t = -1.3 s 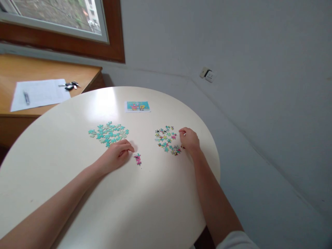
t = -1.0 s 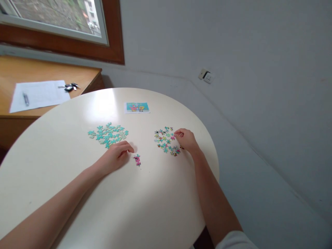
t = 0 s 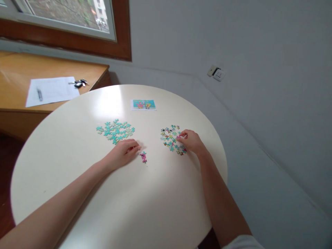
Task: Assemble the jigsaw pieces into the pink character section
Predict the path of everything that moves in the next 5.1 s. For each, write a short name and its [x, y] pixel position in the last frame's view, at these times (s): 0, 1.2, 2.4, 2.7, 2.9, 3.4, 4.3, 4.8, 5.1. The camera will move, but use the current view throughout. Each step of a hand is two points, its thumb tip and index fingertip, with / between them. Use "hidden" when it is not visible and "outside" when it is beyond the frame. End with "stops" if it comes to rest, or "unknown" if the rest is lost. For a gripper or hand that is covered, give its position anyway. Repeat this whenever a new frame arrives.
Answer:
pink jigsaw piece: [178, 138] [149, 154] [147, 154] [146, 155] [146, 154] [144, 156] stops
left hand: [140, 147]/[135, 155] [139, 156]/[140, 157] [145, 158]/[145, 154] [145, 159]/[145, 156] [145, 158]/[145, 157] [142, 159]/[145, 161] [142, 162]/[143, 165] stops
right hand: [178, 139]/[179, 137] [148, 155]/[149, 154] [147, 154]/[147, 153] [146, 154]/[147, 153] [147, 154]/[146, 152] [150, 152]/[145, 150] [149, 161]/[144, 159] stops

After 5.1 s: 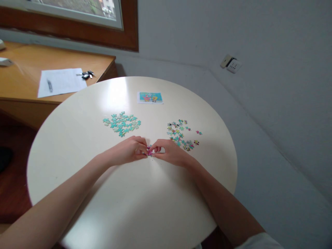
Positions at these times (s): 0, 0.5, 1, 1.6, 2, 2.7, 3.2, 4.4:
left hand: [147, 156]/[149, 158] [146, 155]/[150, 157] [147, 154]/[149, 157] [145, 146]/[148, 146] [144, 148]/[146, 150] stops
right hand: [153, 154]/[149, 153] [153, 154]/[150, 153] [153, 155]/[149, 153] [161, 140]/[157, 140] [168, 134]/[164, 133] [189, 130]/[182, 127] [197, 131]/[193, 130] [190, 131]/[189, 131]

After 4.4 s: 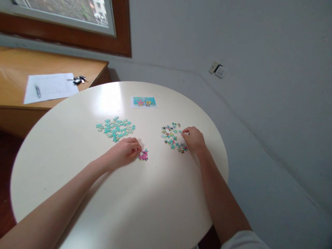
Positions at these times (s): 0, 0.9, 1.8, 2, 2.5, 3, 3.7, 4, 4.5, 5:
right hand: [183, 133]/[182, 133] [182, 133]/[180, 132] [173, 141]/[173, 139] [172, 143]/[173, 141] [173, 142]/[173, 142] [187, 135]/[185, 135] [189, 139]/[186, 139] [188, 139]/[186, 139] [188, 138]/[186, 139] [177, 137]/[176, 138]

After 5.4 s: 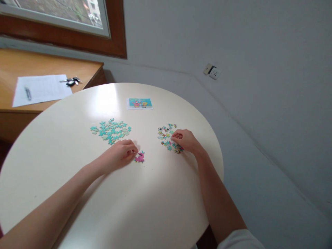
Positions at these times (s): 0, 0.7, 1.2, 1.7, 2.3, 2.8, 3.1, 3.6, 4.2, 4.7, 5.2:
pink and teal jigsaw piece: hidden hidden hidden hidden [187, 135] [187, 135] [187, 135] [187, 135] [186, 135] [184, 133] [147, 141]
left hand: [136, 153]/[136, 157] [136, 153]/[137, 157] [135, 153]/[136, 157] [135, 153]/[137, 157] [135, 153]/[136, 156] [136, 153]/[136, 157] [135, 153]/[136, 157] [135, 153]/[136, 156] [134, 153]/[136, 157] [135, 153]/[136, 157] [134, 148]/[138, 149]
right hand: [173, 139]/[172, 140] [177, 133]/[175, 133] [178, 133]/[175, 132] [180, 132]/[175, 130] [192, 128]/[187, 126] [195, 131]/[189, 129] [193, 133]/[188, 130] [189, 137]/[190, 135] [189, 137]/[189, 136] [187, 135]/[186, 134] [153, 140]/[149, 143]

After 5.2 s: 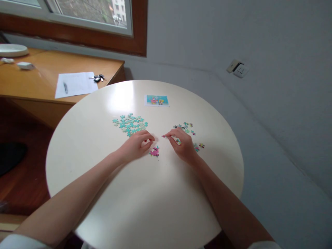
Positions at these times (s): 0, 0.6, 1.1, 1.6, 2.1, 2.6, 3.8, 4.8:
pink and teal jigsaw piece: [164, 136] [160, 143] [159, 143] [158, 144] [158, 145] [153, 145] stops
left hand: [151, 142]/[154, 144] [156, 145]/[157, 146] [156, 146]/[160, 144] [156, 148]/[160, 145] [155, 147]/[159, 145] [151, 148]/[154, 144] [154, 150]/[152, 149] [154, 150]/[153, 148]
right hand: [169, 136]/[165, 138] [162, 142]/[159, 142] [161, 143]/[161, 132] [160, 144]/[162, 132] [159, 144]/[161, 132] [161, 143]/[160, 140] [159, 149]/[155, 150] [158, 151]/[154, 152]

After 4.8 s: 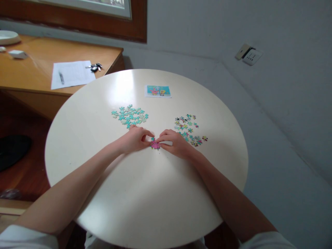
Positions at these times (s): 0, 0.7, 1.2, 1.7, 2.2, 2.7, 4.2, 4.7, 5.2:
left hand: [155, 143]/[153, 141] [156, 143]/[153, 140] [155, 143]/[154, 140] [151, 140]/[154, 140] [151, 140]/[153, 140] [149, 138]/[153, 140] [145, 141]/[153, 146] [147, 140]/[155, 144] [148, 141]/[155, 148]
right hand: [159, 144]/[154, 145] [159, 144]/[154, 145] [159, 144]/[154, 145] [158, 143]/[154, 145] [158, 143]/[154, 144] [162, 138]/[156, 135] [163, 139]/[157, 135] [163, 139]/[157, 136] [158, 149]/[155, 142]

